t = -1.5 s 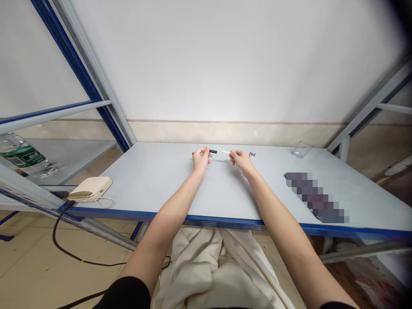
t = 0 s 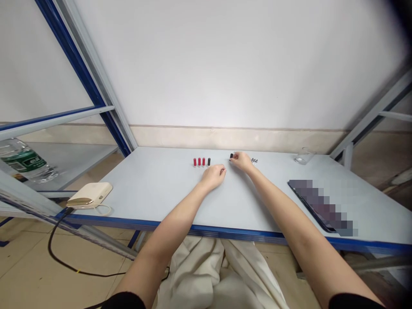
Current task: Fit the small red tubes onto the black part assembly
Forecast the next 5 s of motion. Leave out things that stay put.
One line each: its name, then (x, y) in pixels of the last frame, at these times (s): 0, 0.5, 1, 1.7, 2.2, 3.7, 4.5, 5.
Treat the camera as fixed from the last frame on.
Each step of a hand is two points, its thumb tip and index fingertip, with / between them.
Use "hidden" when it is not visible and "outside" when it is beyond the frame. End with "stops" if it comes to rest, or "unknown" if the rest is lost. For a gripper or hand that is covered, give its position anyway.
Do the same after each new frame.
small black tube: (209, 161) (209, 161) (209, 161) (218, 162) (224, 162) (224, 160) (221, 161) (224, 167)
left hand: (224, 171)/(225, 173) (227, 174)/(228, 176) (227, 174)/(228, 170) (212, 165)/(212, 160) (219, 161)/(223, 159) (219, 161)/(222, 158) (218, 154)/(218, 162) (224, 158)/(223, 164)
right hand: (232, 160)/(233, 161) (232, 159)/(233, 160) (235, 161)/(234, 162) (234, 163)/(236, 167) (228, 159)/(230, 168) (229, 159)/(229, 167) (226, 165)/(227, 167) (224, 165)/(225, 166)

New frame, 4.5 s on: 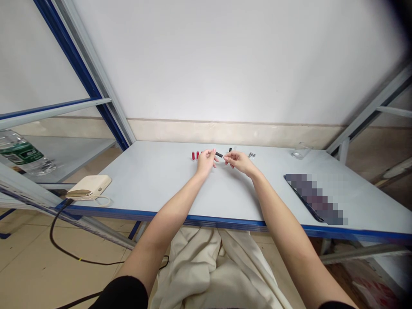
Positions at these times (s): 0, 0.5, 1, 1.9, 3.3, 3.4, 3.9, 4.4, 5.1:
small black tube: (219, 154) (222, 160) (222, 160) (229, 153) stops
small red tube: (202, 154) (202, 154) (202, 154) (202, 154) (201, 153) (204, 154) (222, 156) (220, 155) (216, 151)
left hand: (215, 148)/(215, 156) (222, 151)/(220, 157) (221, 157)/(221, 160) (229, 171)/(229, 174) (206, 161)/(202, 150) (204, 159)/(204, 153) (219, 154)/(222, 154) (218, 152)/(219, 155) (220, 155)/(218, 154)
right hand: (223, 159)/(225, 160) (222, 159)/(223, 160) (220, 165)/(224, 167) (231, 157)/(231, 158) (233, 160)/(235, 164) (231, 160)/(232, 165) (226, 151)/(226, 163) (224, 156)/(226, 160) (232, 165)/(232, 164)

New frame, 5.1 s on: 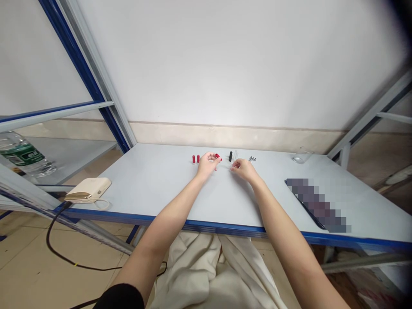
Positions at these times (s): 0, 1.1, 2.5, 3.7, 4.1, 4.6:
small red tube: (217, 155) (230, 159) stops
small red tube: (198, 158) (198, 158) hidden (217, 159) stops
left hand: (221, 159)/(218, 158) (230, 163)/(229, 164) (202, 160)/(203, 160) (215, 156)/(219, 160) (222, 162)/(220, 162) (220, 160)/(218, 160)
right hand: (233, 169)/(233, 168) (236, 165)/(237, 166) (231, 164)/(232, 170) (227, 162)/(227, 163) (227, 169)/(227, 167) (236, 173)/(234, 172)

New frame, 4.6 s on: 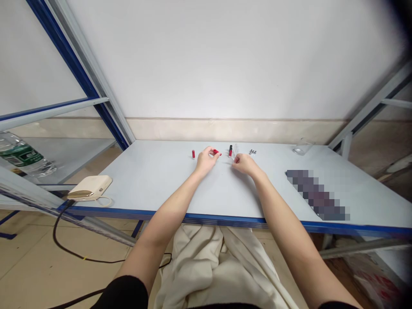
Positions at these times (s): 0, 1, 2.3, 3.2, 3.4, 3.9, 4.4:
small red tube: (215, 152) (231, 157) hidden hidden hidden (231, 157) (231, 157)
small red tube: (193, 154) (193, 154) (207, 153) (216, 152) (212, 149) (213, 150) (230, 159)
left hand: (220, 154)/(218, 154) (231, 163)/(230, 162) (205, 150)/(209, 152) (214, 151)/(217, 151) (209, 146)/(212, 150) (217, 153)/(216, 153) (231, 164)/(230, 164)
right hand: (236, 166)/(234, 166) (236, 163)/(238, 163) (223, 158)/(223, 164) (221, 152)/(221, 159) (221, 154)/(222, 156) (234, 166)/(232, 167) (239, 166)/(238, 167)

